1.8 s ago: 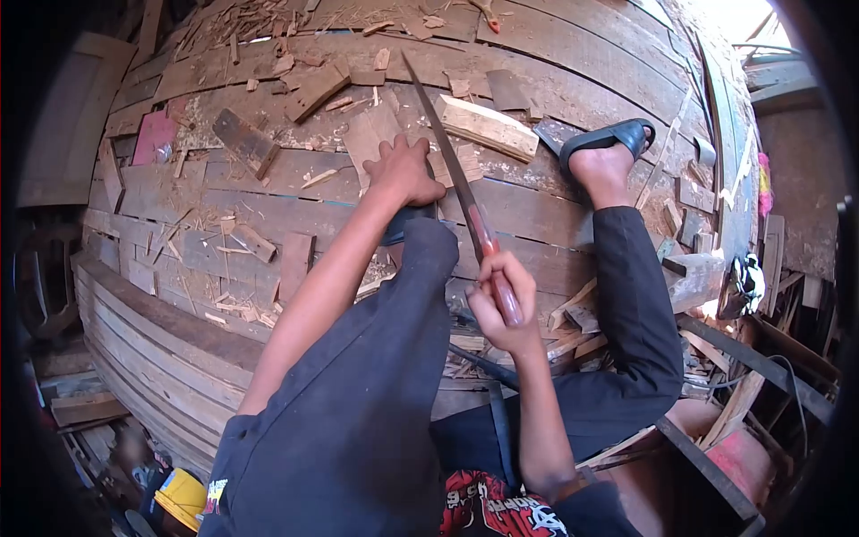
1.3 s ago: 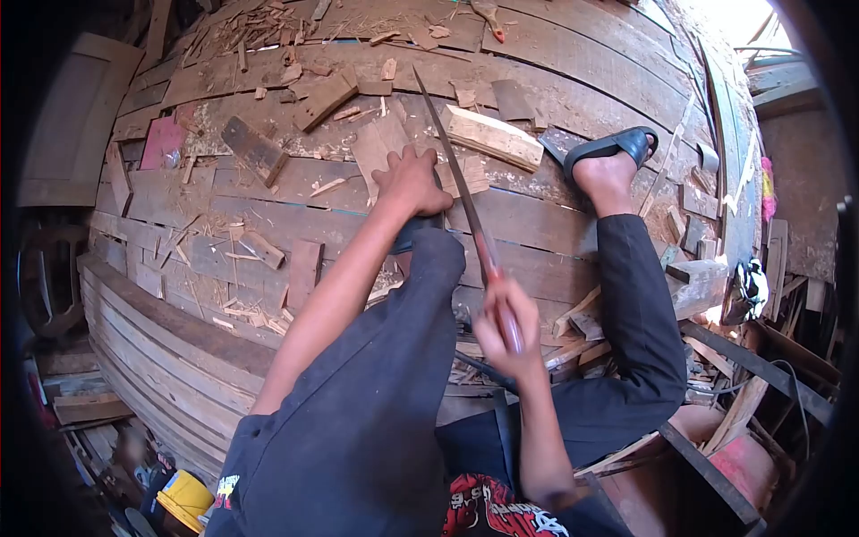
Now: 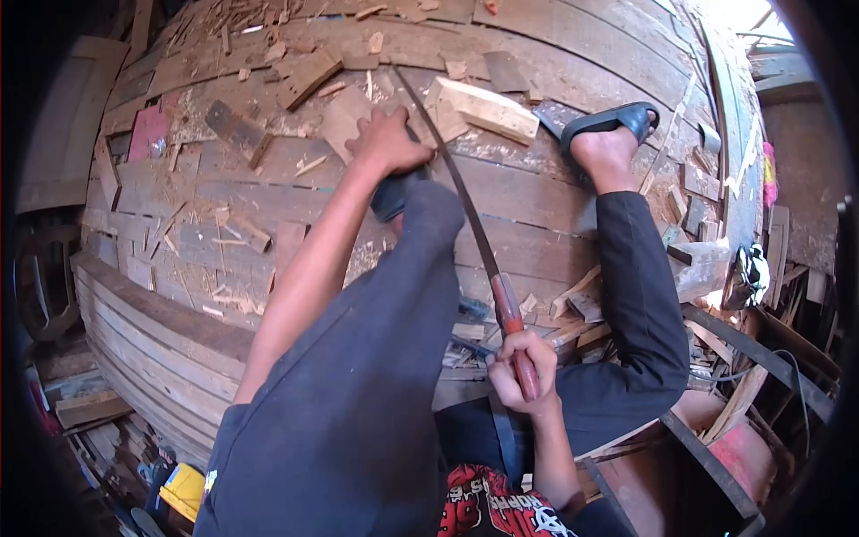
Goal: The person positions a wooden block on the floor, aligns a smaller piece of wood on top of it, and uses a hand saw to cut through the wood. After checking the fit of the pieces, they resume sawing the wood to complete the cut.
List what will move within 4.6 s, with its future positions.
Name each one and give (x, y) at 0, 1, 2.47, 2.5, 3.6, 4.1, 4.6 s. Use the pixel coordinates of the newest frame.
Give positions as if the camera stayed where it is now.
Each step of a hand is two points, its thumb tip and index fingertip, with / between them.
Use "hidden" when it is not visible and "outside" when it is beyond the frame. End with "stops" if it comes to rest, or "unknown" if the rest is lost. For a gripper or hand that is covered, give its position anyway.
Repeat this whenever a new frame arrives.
hand saw with red handle: (478, 231) (455, 198) (443, 153) (449, 162) (458, 175) (465, 224) (478, 233)
narrow piece of wood: (424, 129) (432, 148) (430, 149) (432, 149) (443, 174) (441, 165) (440, 158)
left hand: (426, 156)/(403, 114) (430, 178)/(411, 132) (427, 174)/(414, 132) (427, 173)/(414, 132) (434, 194)/(428, 148) (434, 191)/(425, 145) (434, 183)/(422, 137)
right hand: (493, 359)/(505, 358) (462, 323)/(483, 319) (446, 260)/(462, 255) (453, 273)/(470, 269) (455, 267)/(470, 263) (464, 345)/(480, 347) (484, 361)/(500, 363)

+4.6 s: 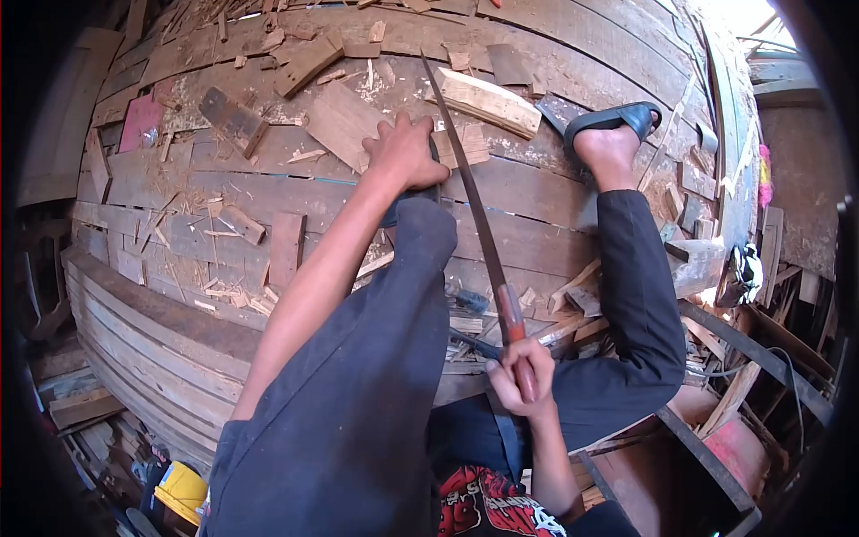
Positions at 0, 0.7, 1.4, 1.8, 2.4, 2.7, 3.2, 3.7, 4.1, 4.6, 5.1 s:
hand saw with red handle: (483, 226) (465, 165) (470, 178) (462, 149) (481, 202) (475, 216) (476, 211) (476, 199) (487, 242) (480, 233) (471, 180)
right hand: (489, 355)/(505, 358) (469, 281)/(486, 280) (474, 301)/(489, 299) (468, 262)/(482, 257) (481, 321)/(494, 316) (481, 330)/(493, 326) (476, 317)/(490, 317) (477, 306)/(489, 303) (492, 364)/(502, 363) (485, 348)/(493, 342) (481, 286)/(485, 278)

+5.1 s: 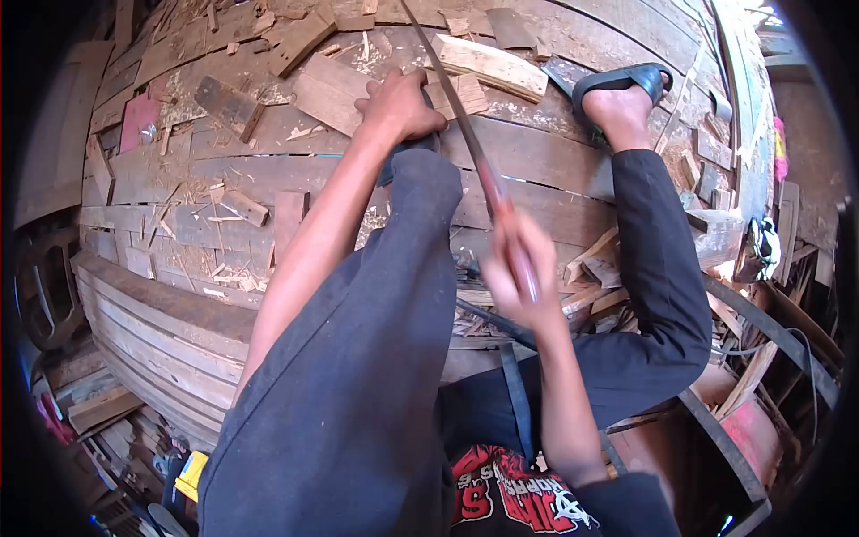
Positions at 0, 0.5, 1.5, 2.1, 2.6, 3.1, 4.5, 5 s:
hand saw with red handle: (472, 141) (462, 117) (461, 112) (455, 134) (458, 161) (488, 184) (530, 147) (532, 149)
narrow piece of wood: (439, 99) (438, 101) (437, 116) (437, 145) (437, 179) (441, 180) (457, 165) (457, 172)
left hand: (436, 126)/(422, 82) (437, 124)/(421, 83) (428, 140)/(420, 96) (439, 170)/(421, 117) (451, 205)/(426, 150) (450, 201)/(429, 169) (450, 190)/(450, 164) (448, 190)/(449, 177)
right hand: (489, 254)/(493, 245) (481, 231)/(488, 219) (453, 222)/(470, 198) (448, 262)/(475, 237) (492, 326)/(515, 317) (547, 340)/(550, 341) (490, 278)/(502, 239) (491, 263)/(516, 227)

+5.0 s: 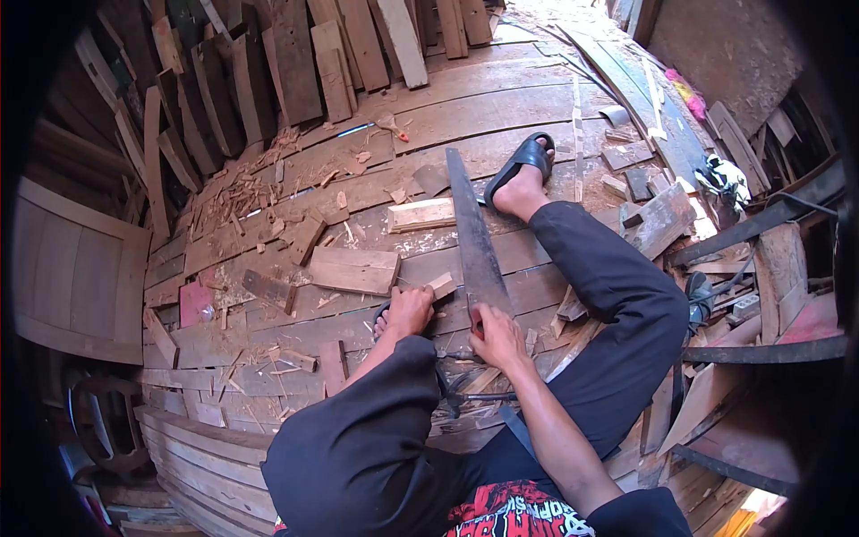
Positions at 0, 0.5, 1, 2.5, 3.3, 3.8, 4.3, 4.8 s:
hand saw with red handle: (478, 255) (475, 249) (475, 249) (482, 254) (492, 238) (419, 261) (401, 277) (399, 279)
wide flat wooden block: (353, 270) (353, 270) (356, 272) (404, 296) stops
narrow piece of wood: (429, 293) (461, 298) (463, 285) (397, 268) (378, 279) stops
left hand: (428, 307)/(426, 299) (450, 315)/(462, 288) (347, 292)/(349, 243) (400, 281)/(389, 267) (381, 290)/(371, 277) (383, 288)/(376, 276) (387, 285)/(375, 280) (390, 285)/(374, 279)
right hand: (470, 341)/(477, 309) (469, 315)/(484, 291) (499, 274)/(507, 270) (479, 360)/(487, 330) (481, 299)/(492, 298) (429, 324)/(446, 325) (423, 332)/(437, 333) (417, 334)/(429, 335)

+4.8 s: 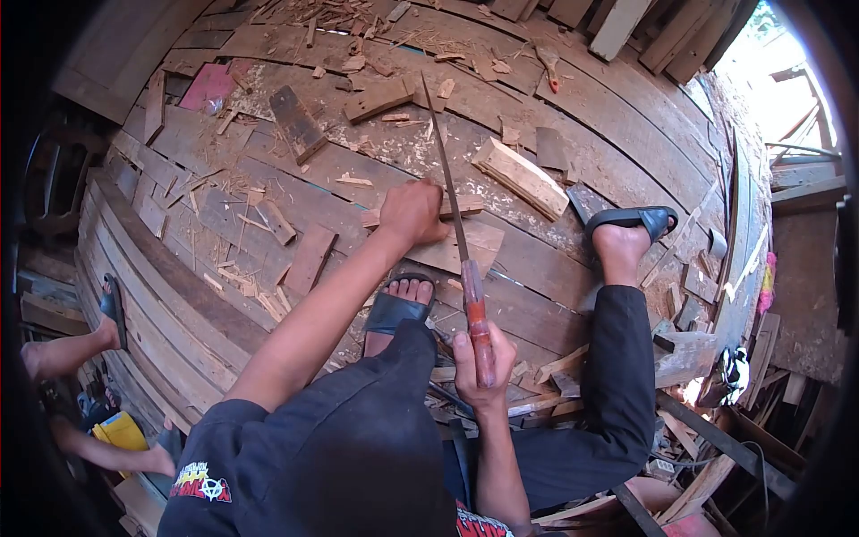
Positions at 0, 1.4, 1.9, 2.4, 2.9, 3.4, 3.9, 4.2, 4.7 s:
hand saw with red handle: (459, 231) (462, 242) (461, 244) (461, 245) (467, 245) (467, 264) (468, 277) (462, 230) (465, 250)
right hand: (455, 333)/(464, 341) (461, 343)/(465, 353) (461, 343)/(466, 351) (456, 344)/(460, 349) (467, 350)/(470, 360) (467, 371)/(469, 374) (464, 380)/(466, 387) (455, 321)/(457, 332) (459, 350)/(460, 356)

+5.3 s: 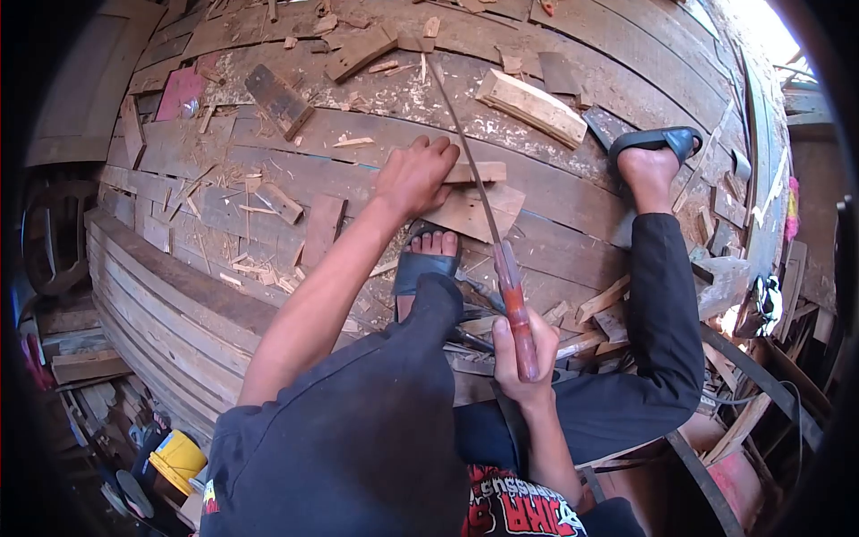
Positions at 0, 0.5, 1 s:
hand saw with red handle: (489, 215) (493, 222) (498, 231)
right hand: (497, 312)/(499, 318) (499, 334)/(502, 335) (507, 345)/(509, 349)

